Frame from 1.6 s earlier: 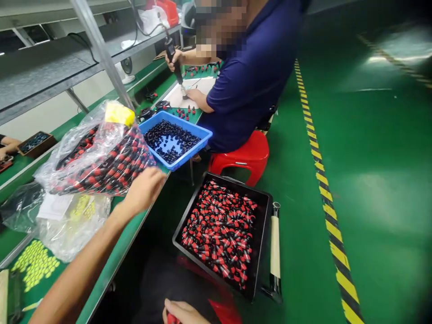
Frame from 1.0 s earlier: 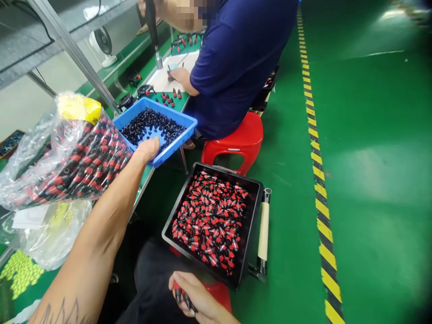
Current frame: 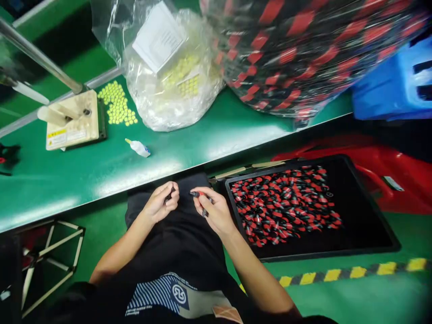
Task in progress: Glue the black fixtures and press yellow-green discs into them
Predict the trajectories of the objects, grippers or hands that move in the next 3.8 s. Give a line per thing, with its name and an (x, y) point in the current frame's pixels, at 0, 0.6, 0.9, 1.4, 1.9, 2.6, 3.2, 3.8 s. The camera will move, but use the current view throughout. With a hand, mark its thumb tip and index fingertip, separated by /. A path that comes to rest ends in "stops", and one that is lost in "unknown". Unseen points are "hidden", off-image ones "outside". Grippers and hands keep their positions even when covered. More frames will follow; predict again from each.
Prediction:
handful of small black parts: (169, 194) (167, 198) (166, 200) (165, 203) (147, 210) (159, 206) (170, 202) (156, 199)
handful of red-and-black knobs: (200, 201) (204, 195) (205, 192) (181, 206) (164, 214) (159, 227) (276, 229) (166, 198)
left hand: (177, 178)/(180, 188) (189, 192)/(192, 193) (195, 198)/(196, 199) (172, 204)/(174, 203) (154, 209)/(158, 205) unknown
right hand: (198, 196)/(195, 193) (203, 184)/(200, 189) (206, 184)/(200, 187) (176, 206)/(175, 203) (157, 214)/(158, 211) (155, 218)/(156, 227) (299, 203)/(273, 214) (163, 200)/(162, 199)

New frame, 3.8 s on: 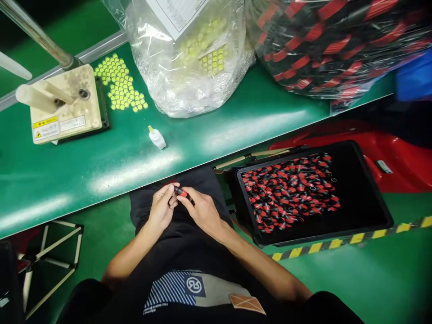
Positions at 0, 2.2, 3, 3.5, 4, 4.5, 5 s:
handful of small black parts: (172, 195) (182, 197) (182, 194) (176, 196) (169, 199) (161, 203) (162, 197)
handful of red-and-black knobs: (182, 193) (191, 200) hidden hidden hidden hidden hidden
left hand: (175, 187)/(179, 186) (186, 191)/(190, 195) (183, 183)/(189, 188) unknown
right hand: (180, 197)/(178, 195) (186, 202)/(187, 211) (337, 155)/(315, 157) outside unknown

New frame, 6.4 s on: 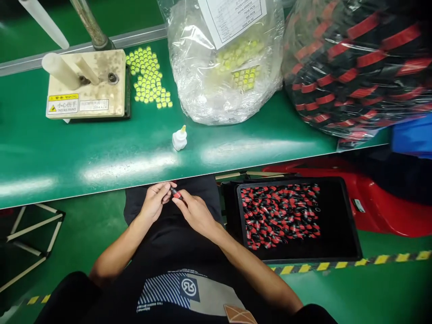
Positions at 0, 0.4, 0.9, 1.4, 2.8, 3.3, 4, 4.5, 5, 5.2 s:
handful of small black parts: (167, 193) (178, 195) (179, 194) (180, 193) hidden hidden hidden hidden (180, 194) (179, 193)
handful of red-and-black knobs: (177, 194) (188, 207) (276, 220) (188, 188) hidden hidden hidden hidden hidden hidden
left hand: (171, 183)/(176, 186) (182, 190)/(188, 193) (178, 183)/(180, 184) (185, 185)/(187, 190) (189, 183)/(188, 182) (181, 182)/(182, 188) (171, 186)/(174, 189) (176, 190)/(180, 190) stops
right hand: (173, 198)/(176, 202) (185, 195)/(181, 211) (282, 199)/(274, 204) (195, 187)/(189, 182) (302, 202)/(274, 204) unknown

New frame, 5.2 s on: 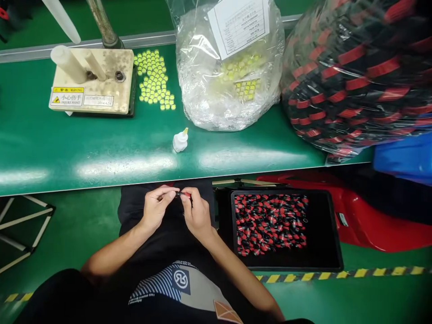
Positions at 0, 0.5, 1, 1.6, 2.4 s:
handful of red-and-black knobs: (186, 195) (180, 202) (178, 197) (185, 194) (191, 192)
left hand: (176, 191)/(179, 189) (177, 205)/(180, 200) (173, 190)/(174, 193) (183, 193)/(183, 191) (177, 190)/(180, 184)

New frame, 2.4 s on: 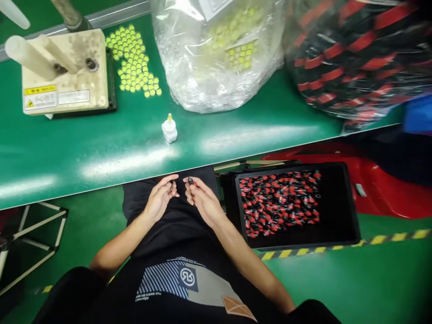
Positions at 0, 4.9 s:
left hand: (174, 183)/(178, 176) outside
right hand: (191, 183)/(186, 180) (153, 132)/(177, 133)

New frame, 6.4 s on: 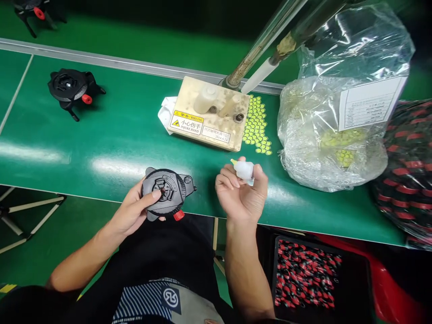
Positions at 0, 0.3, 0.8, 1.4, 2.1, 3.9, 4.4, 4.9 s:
white glue bottle with yellow nozzle: (244, 171) (256, 169) (278, 211) (269, 208) (267, 212) hidden (257, 218) (302, 217)
left hand: (164, 189)/(165, 182) (164, 192)/(164, 182) (170, 194)/(169, 184) (170, 194)/(169, 184) (171, 201)/(168, 181) (173, 200)/(168, 183) (172, 199)/(168, 181) (170, 195)/(168, 182)
right hand: (259, 165)/(247, 161) (283, 158)/(249, 160) (246, 191)/(245, 189) (239, 194)/(237, 183) (236, 197)/(235, 188) unknown

